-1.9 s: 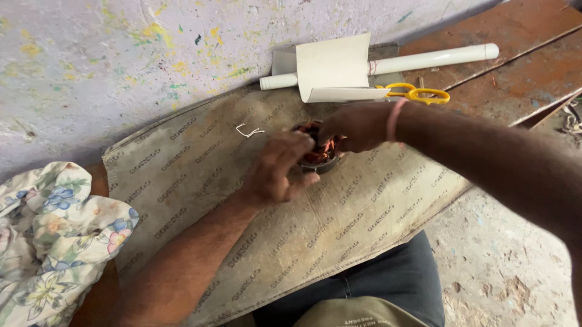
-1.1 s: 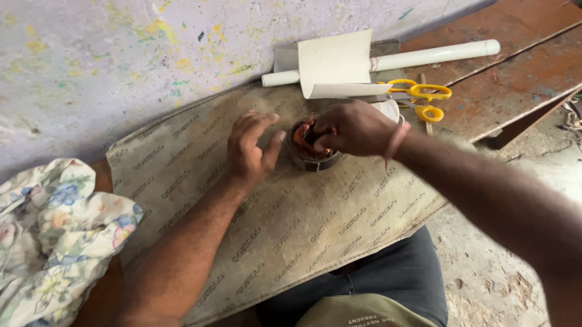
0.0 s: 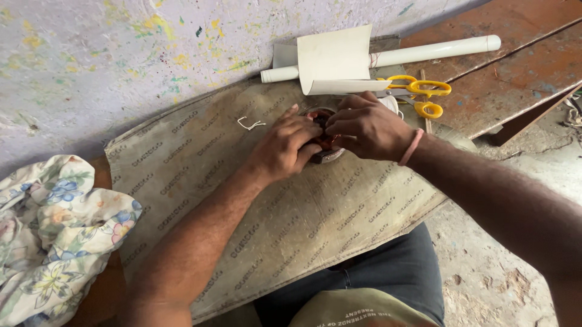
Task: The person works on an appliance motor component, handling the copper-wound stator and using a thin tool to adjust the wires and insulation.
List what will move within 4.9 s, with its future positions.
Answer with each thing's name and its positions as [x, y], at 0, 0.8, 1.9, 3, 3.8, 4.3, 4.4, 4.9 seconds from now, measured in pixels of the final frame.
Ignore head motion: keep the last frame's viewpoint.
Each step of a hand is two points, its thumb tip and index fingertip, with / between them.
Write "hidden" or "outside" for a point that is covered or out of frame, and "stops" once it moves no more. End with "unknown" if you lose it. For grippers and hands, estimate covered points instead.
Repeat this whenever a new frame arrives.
left hand: [320, 151]/[320, 134] [323, 145]/[318, 137] [322, 144]/[314, 140] [323, 164]/[322, 141] [284, 132]/[279, 112] [318, 154]/[315, 132] [321, 152]/[318, 136] [327, 150]/[304, 141]
right hand: [335, 148]/[330, 135] [325, 149]/[322, 136] [326, 147]/[328, 139] [332, 136]/[329, 137] [310, 165]/[311, 133] [343, 146]/[331, 129] [334, 142]/[329, 131] [327, 146]/[333, 140]

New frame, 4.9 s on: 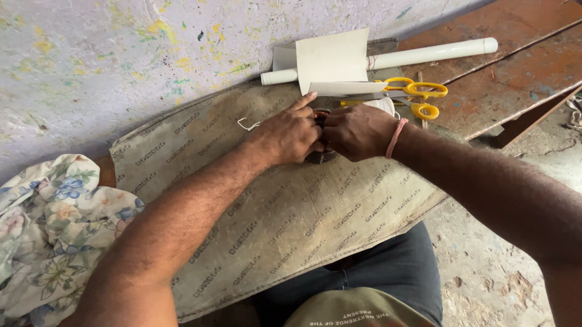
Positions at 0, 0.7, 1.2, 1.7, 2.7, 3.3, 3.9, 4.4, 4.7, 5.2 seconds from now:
copper-wound motor stator: [321, 136] [321, 137] [319, 135] [319, 132] [313, 138] [311, 135] [313, 137] [310, 118] [310, 128] [307, 126]
left hand: [325, 151]/[303, 143] [320, 149]/[302, 144] [313, 164]/[306, 128] [319, 172]/[320, 141] [282, 138]/[276, 120] [281, 140]/[281, 120] [302, 102]/[293, 122] [287, 97]/[289, 90] [303, 104]/[299, 93] [300, 96]/[303, 100]
right hand: [325, 148]/[331, 142] [323, 150]/[326, 140] [341, 141]/[338, 125] [337, 162]/[328, 129] [330, 149]/[322, 137] [320, 163]/[314, 128] [338, 143]/[334, 142] [331, 125]/[331, 104] [332, 128]/[329, 108] [318, 167]/[320, 130]

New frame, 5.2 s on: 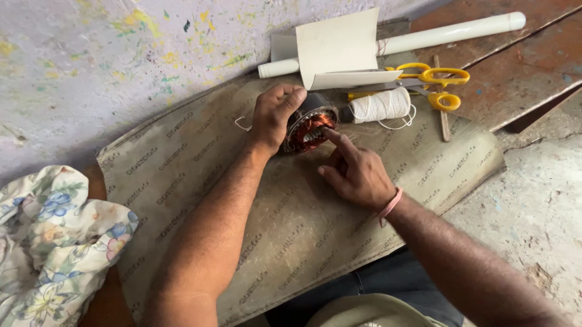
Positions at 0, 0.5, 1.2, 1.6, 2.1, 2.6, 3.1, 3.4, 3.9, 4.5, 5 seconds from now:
copper-wound motor stator: [310, 124] [310, 123] [312, 125] [309, 119] [308, 119] [305, 115] [307, 116] [305, 116] stops
left hand: [301, 91]/[305, 95] [301, 93]/[305, 95] [303, 97]/[303, 97] [296, 83]/[303, 86] [296, 86]/[301, 91] [285, 81]/[292, 90] [289, 80]/[290, 94] [283, 82]/[292, 87] [279, 82]/[289, 86] [281, 82]/[288, 85] [279, 82]/[287, 92]
right hand: [324, 170]/[325, 129] [320, 163]/[318, 141] [316, 160]/[311, 139] [342, 155]/[344, 133] [310, 146]/[317, 137] [341, 131]/[348, 132] [318, 128]/[329, 137] [316, 125]/[327, 135] [315, 109]/[328, 119] [311, 114]/[333, 108] [315, 106]/[326, 109]

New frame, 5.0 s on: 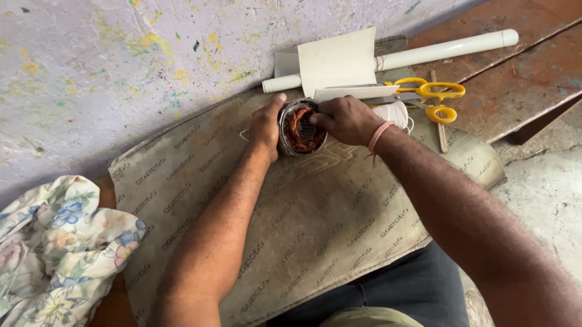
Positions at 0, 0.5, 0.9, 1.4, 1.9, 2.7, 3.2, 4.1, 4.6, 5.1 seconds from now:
copper-wound motor stator: [302, 127] [307, 138] [306, 139] [304, 139] [305, 139] [304, 140] [303, 140] [310, 141] [317, 138] [317, 139]
left hand: [279, 97]/[287, 106] [285, 92]/[310, 111] [287, 93]/[308, 112] [290, 96]/[304, 109] [292, 98]/[304, 112] [290, 102]/[302, 111] [290, 102]/[304, 108] [292, 102]/[302, 113] [296, 109]/[297, 121] [296, 109]/[295, 126]
right hand: [313, 119]/[324, 121] [318, 132]/[333, 120] [313, 138]/[309, 119] [311, 138]/[301, 126] [303, 135]/[308, 121] [310, 142]/[301, 121] [309, 138]/[300, 121] [312, 162]/[321, 150] [311, 158]/[317, 148] [311, 160]/[317, 154]

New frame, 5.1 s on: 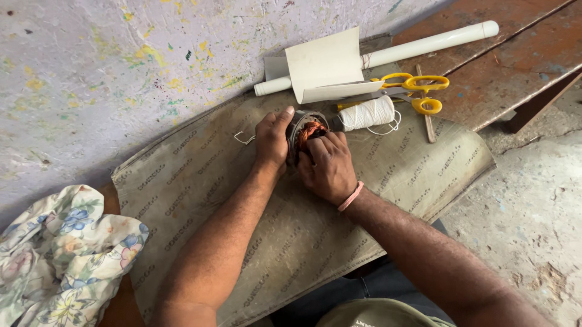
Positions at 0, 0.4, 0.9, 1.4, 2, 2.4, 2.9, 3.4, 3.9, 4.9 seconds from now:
copper-wound motor stator: [308, 137] [302, 136] [298, 138] [298, 137] [297, 140] [297, 137] [300, 132] stops
left hand: [287, 109]/[288, 126] [283, 102]/[292, 112] [281, 105]/[297, 115] [282, 104]/[295, 113] [281, 105]/[293, 112] [273, 100]/[292, 111] [268, 96]/[291, 108] [268, 99]/[293, 109] [273, 100]/[290, 109] [276, 98]/[290, 106]
right hand: [303, 157]/[309, 151] [334, 129]/[343, 115] [313, 139]/[317, 118] [318, 128]/[322, 124] [306, 129]/[294, 116] [306, 130]/[300, 113] [304, 155]/[301, 136] [301, 152]/[304, 143] [309, 147]/[304, 129] [325, 147]/[317, 125]

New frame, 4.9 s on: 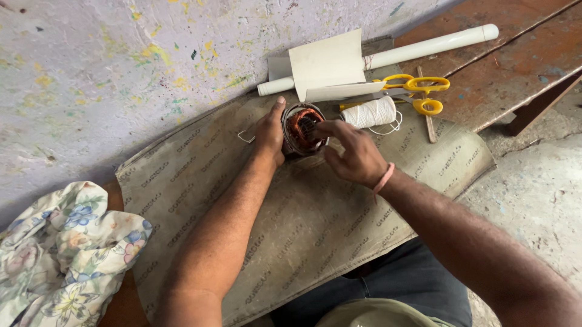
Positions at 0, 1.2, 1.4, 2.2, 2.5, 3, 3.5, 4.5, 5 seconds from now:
copper-wound motor stator: [305, 130] [303, 132] [304, 131] [305, 132] [310, 131] [304, 132] [306, 138] [316, 140] [313, 143]
left hand: [279, 99]/[292, 107] [280, 100]/[294, 109] [281, 101]/[294, 109] [280, 101]/[291, 115] [288, 104]/[291, 121] [279, 108]/[289, 119] [280, 118]/[282, 118] [311, 159]/[316, 153] [284, 129]/[284, 133]
right hand: [327, 146]/[319, 123] [318, 151]/[310, 141] [323, 153]/[308, 135] [302, 135]/[310, 135] [302, 136]/[311, 140] [303, 150]/[310, 136] [307, 167]/[307, 143] [360, 167]/[362, 159] [360, 163]/[360, 157]

